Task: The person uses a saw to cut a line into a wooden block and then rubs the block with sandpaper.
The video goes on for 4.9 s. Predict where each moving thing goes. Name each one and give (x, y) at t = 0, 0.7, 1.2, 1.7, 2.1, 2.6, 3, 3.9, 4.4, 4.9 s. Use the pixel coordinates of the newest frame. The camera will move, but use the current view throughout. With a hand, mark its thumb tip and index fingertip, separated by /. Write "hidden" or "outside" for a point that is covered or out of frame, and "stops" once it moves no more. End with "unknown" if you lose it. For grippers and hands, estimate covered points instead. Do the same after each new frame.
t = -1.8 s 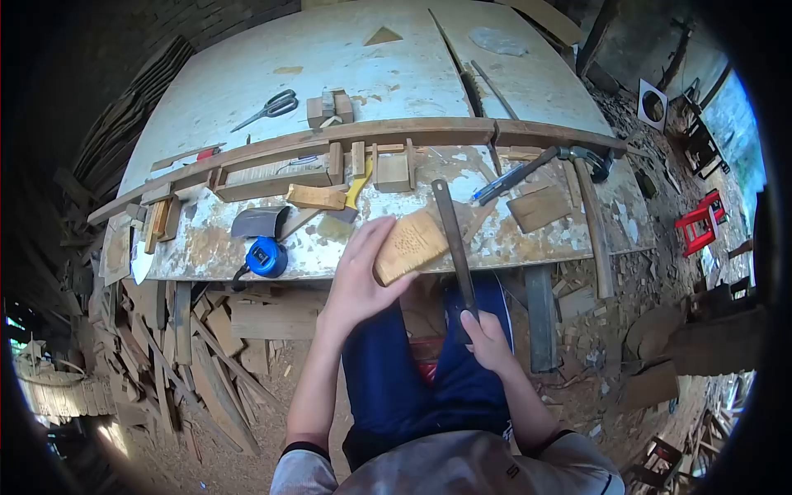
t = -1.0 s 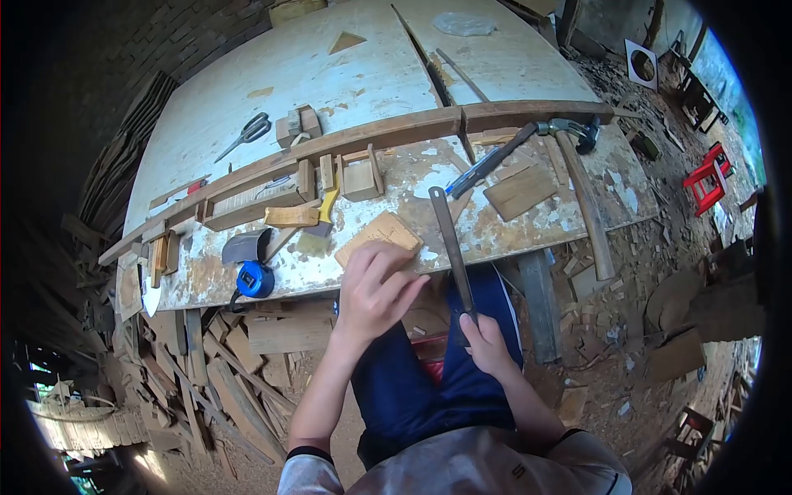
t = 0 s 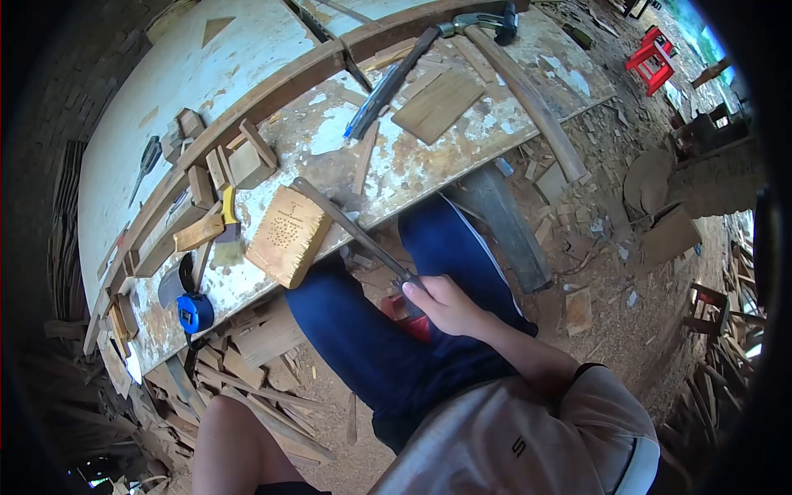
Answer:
narrow hand saw with black handle: hidden hidden (365, 237) (369, 242) (368, 237) (365, 233) (366, 238) (364, 217) (330, 225) (339, 231)

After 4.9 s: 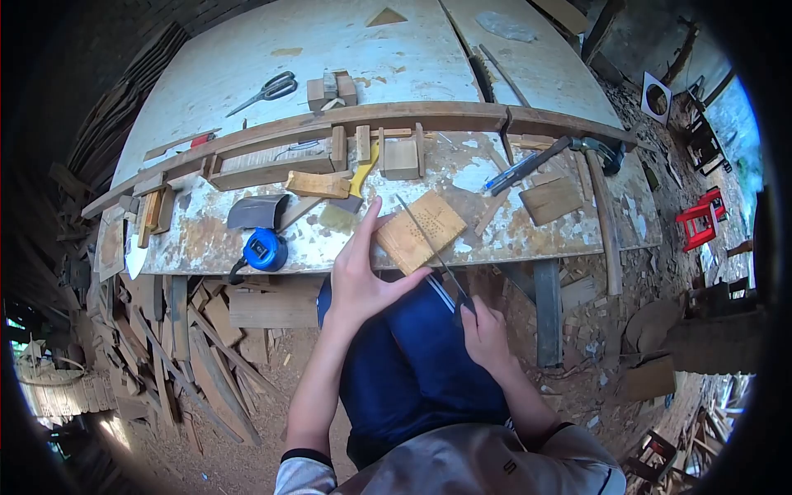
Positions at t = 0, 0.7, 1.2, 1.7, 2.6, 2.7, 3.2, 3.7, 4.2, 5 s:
narrow hand saw with black handle: (437, 254) (440, 264) (441, 252) (448, 253) (446, 237) (459, 263) (451, 243) (448, 239) (459, 247) (447, 235)
left hand: (425, 270)/(376, 196) (423, 267)/(363, 193) (422, 269)/(359, 194) (421, 269)/(358, 193) (421, 268)/(352, 192) (421, 267)/(339, 193) (420, 264)/(332, 194) (418, 263)/(333, 192) stops
right hand: (462, 309)/(464, 306) (456, 304)/(458, 300) (457, 299)/(457, 299) (455, 295)/(457, 299) stops

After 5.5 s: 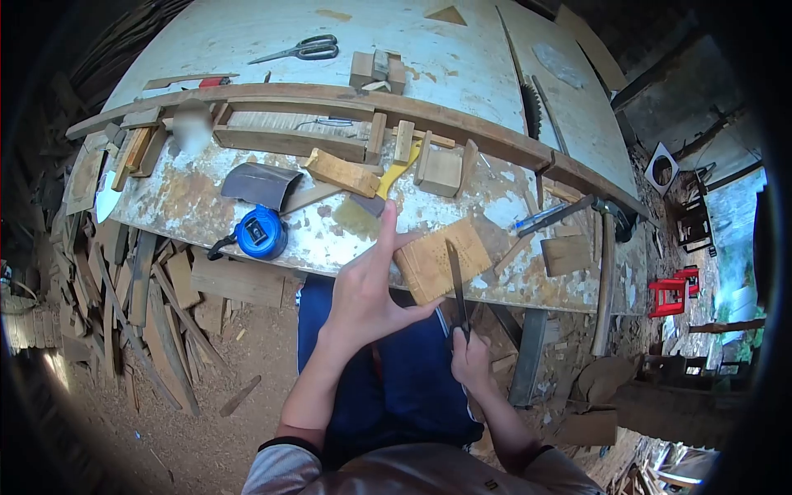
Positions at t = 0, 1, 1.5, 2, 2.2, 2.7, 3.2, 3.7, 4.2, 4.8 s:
narrow hand saw with black handle: (458, 290) (452, 284) (453, 275) (454, 270) (455, 279) (455, 297) (450, 294) (448, 285) (446, 277) (453, 307)
right hand: (452, 325)/(451, 334) (451, 330)/(450, 335) (452, 328)/(449, 334) (453, 328)/(449, 335) (451, 329)/(447, 333) (451, 328)/(447, 331) (449, 330)/(446, 333) (452, 332)/(450, 335) (455, 340)/(453, 343) (454, 347)/(450, 350)

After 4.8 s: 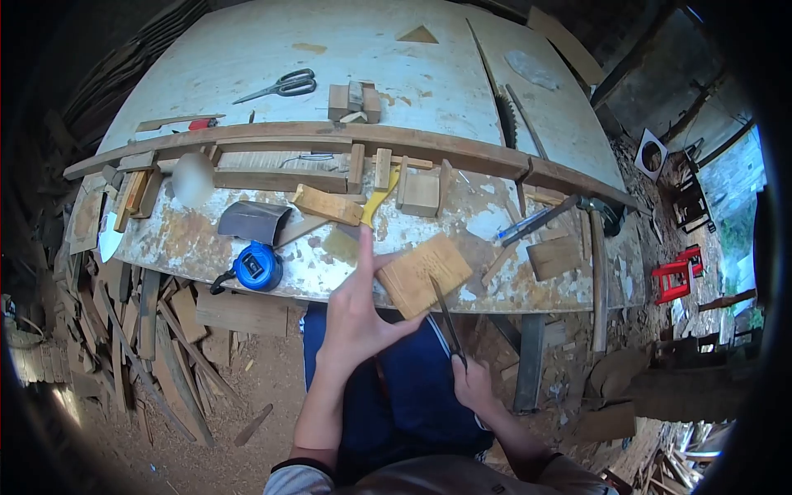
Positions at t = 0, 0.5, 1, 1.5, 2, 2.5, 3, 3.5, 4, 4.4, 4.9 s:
narrow hand saw with black handle: (448, 321) (442, 299) (438, 284) (443, 314) (448, 344) (460, 317) (473, 327) (475, 324) (476, 321) (477, 322) (462, 322)
left hand: (418, 307)/(355, 220) (422, 315)/(364, 224) (420, 314)/(363, 222) (422, 315)/(363, 227) (414, 316)/(377, 224) (416, 313)/(374, 226) (445, 307)/(403, 238) (432, 314)/(395, 229) (429, 319)/(392, 228) stops
right hand: (453, 359)/(450, 363) (451, 353)/(450, 359) (449, 347)/(447, 350) (450, 351)/(448, 354) (446, 357)/(449, 362) (443, 365)/(439, 370) (448, 367)/(445, 380) (449, 366)/(444, 379) stops

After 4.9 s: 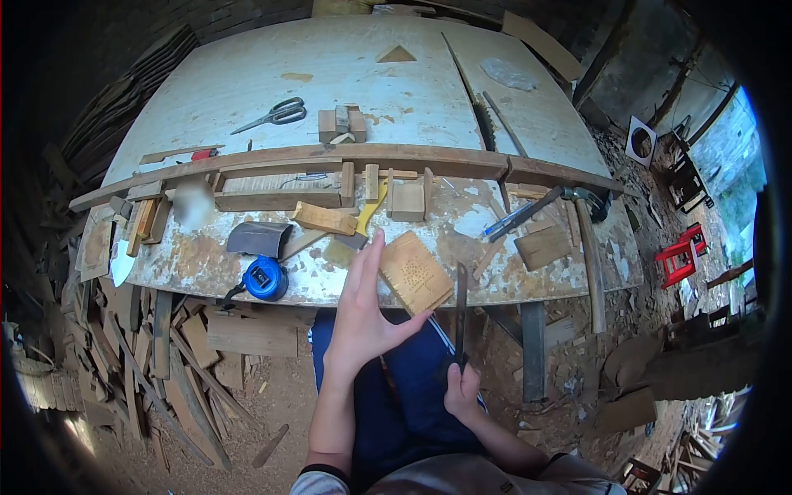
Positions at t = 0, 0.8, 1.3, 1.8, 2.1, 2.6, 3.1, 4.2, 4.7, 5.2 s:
carved wooden block: (415, 273) (410, 274) (421, 281) stops
left hand: (425, 312)/(379, 228) (424, 314)/(376, 224) (429, 316)/(389, 227) (430, 316)/(391, 227) (430, 316)/(391, 227) (430, 318)/(393, 229) (430, 317)/(393, 228) (429, 321)/(398, 234) (429, 326)/(414, 247) (427, 326)/(412, 248)
right hand: (451, 364)/(448, 369) (455, 354)/(454, 358) (463, 349)/(463, 354) (465, 357)/(465, 361) (463, 355)/(464, 358) (464, 351)/(464, 355) (463, 350)/(462, 354) (466, 354)/(466, 359) stops

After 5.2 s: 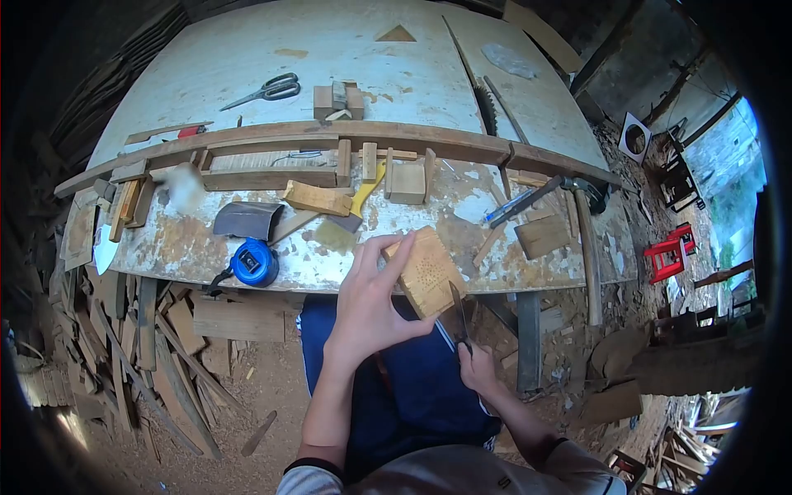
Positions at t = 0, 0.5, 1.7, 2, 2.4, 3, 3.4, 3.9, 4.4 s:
narrow hand saw with black handle: (460, 317) (458, 310) (462, 308) (461, 305) (457, 302) (457, 312) (454, 295) (455, 310) (463, 316)

